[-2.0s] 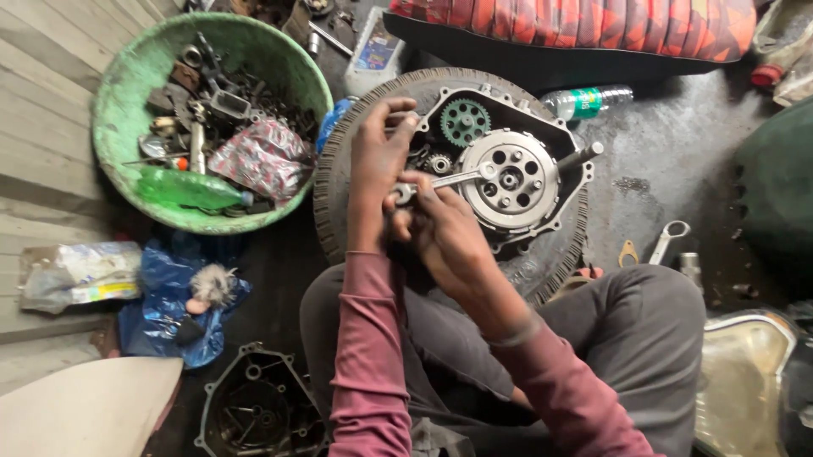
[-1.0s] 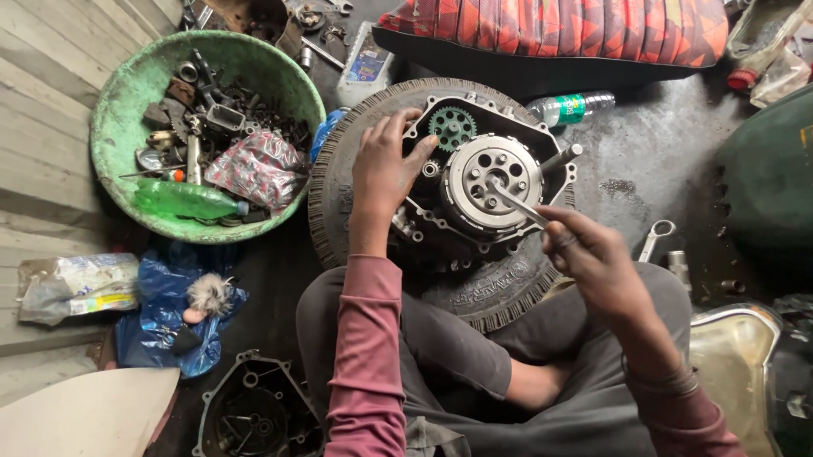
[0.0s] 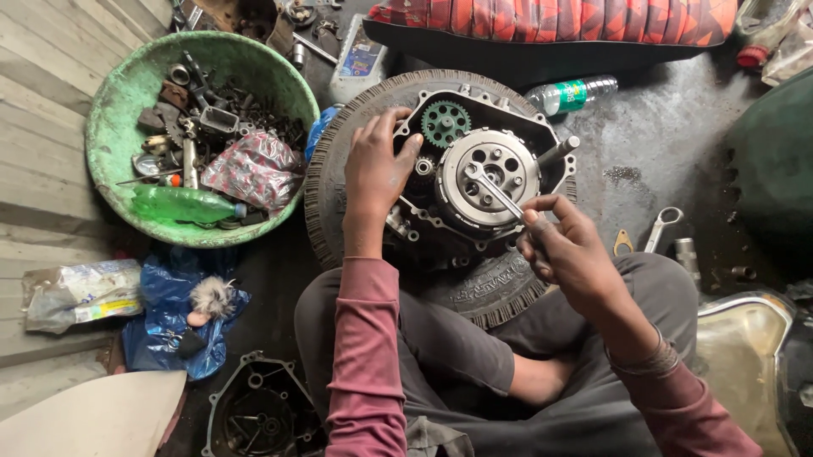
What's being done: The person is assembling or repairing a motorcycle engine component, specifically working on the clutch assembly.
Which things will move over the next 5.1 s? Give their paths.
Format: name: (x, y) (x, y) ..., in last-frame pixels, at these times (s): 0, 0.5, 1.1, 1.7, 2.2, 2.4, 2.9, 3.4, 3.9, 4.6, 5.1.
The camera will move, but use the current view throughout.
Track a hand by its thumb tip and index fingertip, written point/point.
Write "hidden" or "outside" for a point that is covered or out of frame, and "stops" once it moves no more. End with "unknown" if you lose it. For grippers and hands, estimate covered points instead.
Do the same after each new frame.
silver open-ended wrench: (508, 203) (507, 204) (468, 213) (422, 151) (510, 201) (511, 195) (478, 210) (437, 130) (522, 207) (477, 210) (445, 137)
left hand: (421, 138)/(405, 114) (420, 138)/(406, 114) (417, 136)/(405, 111) (390, 119)/(381, 102) (391, 121)/(385, 110) (392, 120)/(388, 109) (385, 119)/(379, 106) (382, 114)/(377, 109) (384, 119)/(379, 104) (383, 119)/(378, 105) (379, 132)/(372, 104)
right hand: (529, 212)/(521, 215) (532, 215)/(527, 221) (475, 228)/(457, 248) (406, 157)/(378, 157) (538, 214)/(520, 213) (539, 205)/(522, 211) (482, 222)/(465, 238) (432, 113)/(406, 99) (541, 213)/(522, 226) (480, 220)/(470, 244) (449, 119)/(425, 97)

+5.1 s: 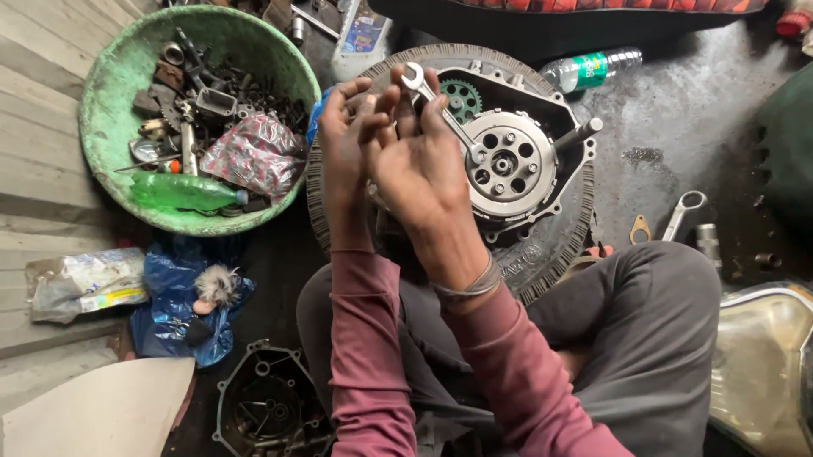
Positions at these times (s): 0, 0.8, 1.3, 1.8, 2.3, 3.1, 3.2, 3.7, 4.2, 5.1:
silver open-ended wrench: (446, 117) (522, 180) (488, 203) (451, 110) (529, 195) (492, 210) (465, 205) (465, 208) (589, 194) (515, 215)
left hand: (377, 112)/(369, 81) (377, 98)/(375, 83) (382, 100)/(376, 84) (378, 97)/(376, 80) (382, 99)/(379, 85) (384, 99)/(379, 83) (382, 99)/(378, 83) (381, 95)/(377, 82) (389, 100)/(385, 84) (392, 103)/(386, 88)
right hand: (450, 97)/(424, 72) (539, 182)/(525, 209) (488, 205)/(481, 240) (458, 81)/(434, 54) (553, 204)/(534, 209) (496, 219)/(482, 253) (460, 215)/(438, 245) (442, 211)/(415, 232) (603, 197)/(585, 221) (527, 189)/(505, 204)

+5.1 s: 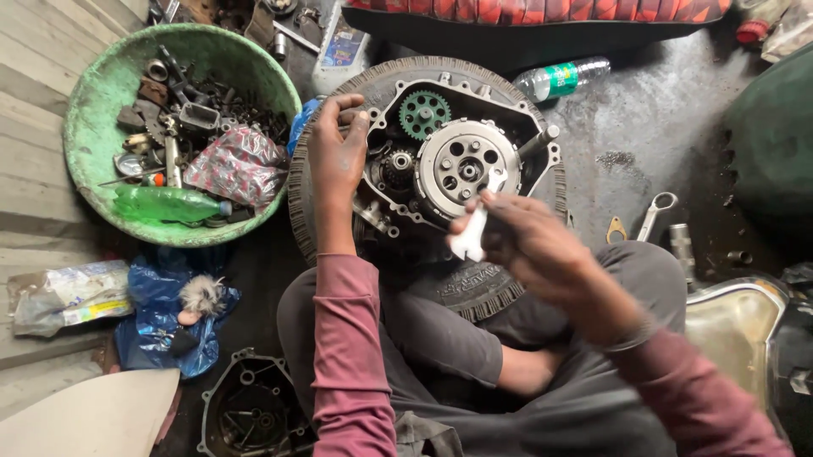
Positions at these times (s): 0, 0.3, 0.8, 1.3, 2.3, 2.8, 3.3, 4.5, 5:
silver open-ended wrench: (480, 217) (471, 134) (534, 206) (548, 188) (546, 188) (492, 222) (550, 191) (542, 221) (542, 179)
right hand: (490, 193)/(471, 207) (474, 123)/(459, 105) (539, 203)/(528, 202) (549, 182)/(548, 194) (550, 189)/(543, 196) (496, 211)/(477, 226) (548, 189)/(539, 198) (540, 229)/(528, 233) (538, 178)/(536, 175)

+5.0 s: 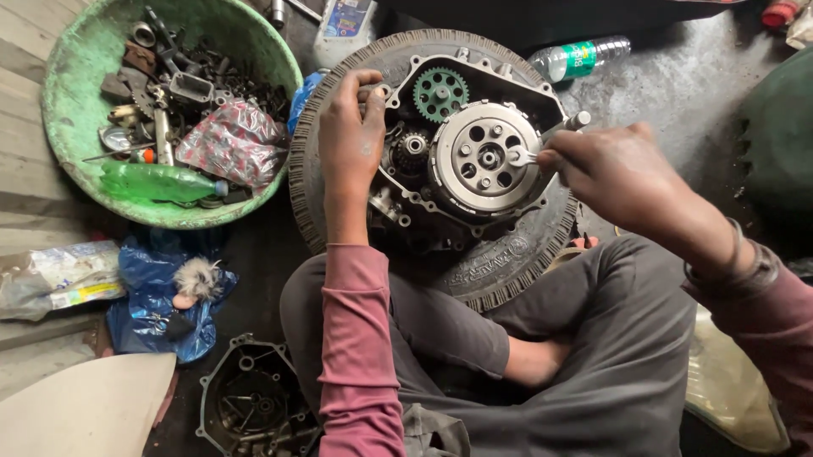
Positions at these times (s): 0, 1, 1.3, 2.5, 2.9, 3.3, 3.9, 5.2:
silver open-ended wrench: (558, 157) (561, 189) (564, 160) (561, 163) (522, 212) (564, 177) (554, 196) (578, 113)
right hand: (554, 156)/(551, 153) (555, 181)/(541, 185) (555, 161)/(548, 155) (539, 162)/(534, 154) (524, 181)/(514, 192) (558, 166)/(546, 170) (538, 164)/(533, 182) (553, 142)/(531, 137)

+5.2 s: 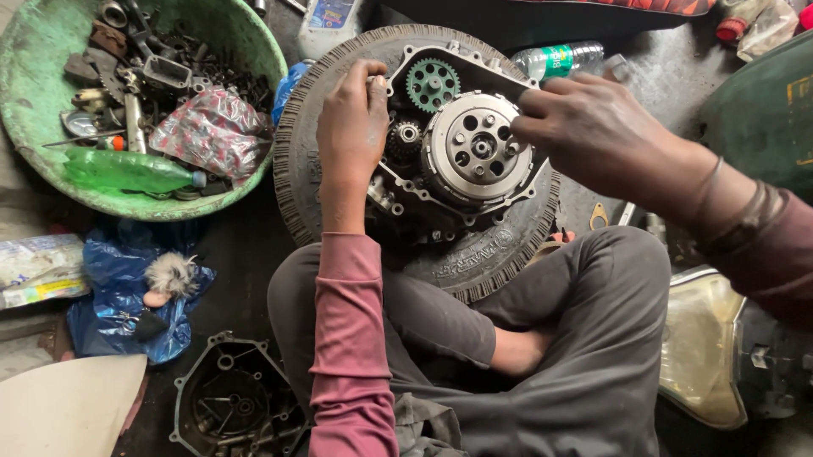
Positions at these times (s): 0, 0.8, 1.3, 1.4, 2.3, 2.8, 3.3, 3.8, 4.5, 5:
silver open-ended wrench: (567, 108) (526, 196) (571, 125) (571, 122) (560, 123) (566, 108) (557, 111) (555, 123) (539, 100) (565, 118)
left hand: (379, 77)/(381, 74) (385, 77)/(382, 73) (388, 82)/(383, 74) (388, 83)/(384, 74) (392, 85)/(384, 72) stops
right hand: (543, 136)/(522, 131) (522, 154)/(513, 169) (546, 144)/(523, 136) (541, 149)/(529, 145) (541, 165)/(530, 151) (554, 148)/(518, 121) (549, 153)/(509, 124) (538, 148)/(509, 124) (511, 128)/(514, 118) (518, 148)/(524, 147)

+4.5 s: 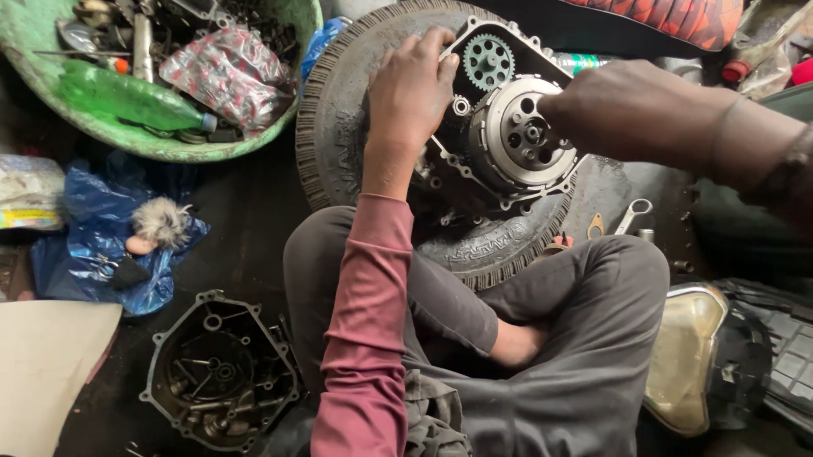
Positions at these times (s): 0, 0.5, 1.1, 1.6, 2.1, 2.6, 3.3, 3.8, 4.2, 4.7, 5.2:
silver open-ended wrench: (600, 99) (620, 121) (587, 111) (625, 121) (614, 127) (599, 104) (595, 113) (583, 104) (586, 101) (589, 98) (592, 95)
right hand: (565, 123)/(568, 113) (566, 144)/(570, 145) (583, 131)/(573, 131) (613, 145)/(579, 124) (599, 155)/(584, 120) (590, 118)/(596, 126) (577, 134)/(584, 127) (571, 129)/(581, 136) (589, 134)/(588, 132) (577, 140)/(574, 142) (564, 133)/(579, 132)

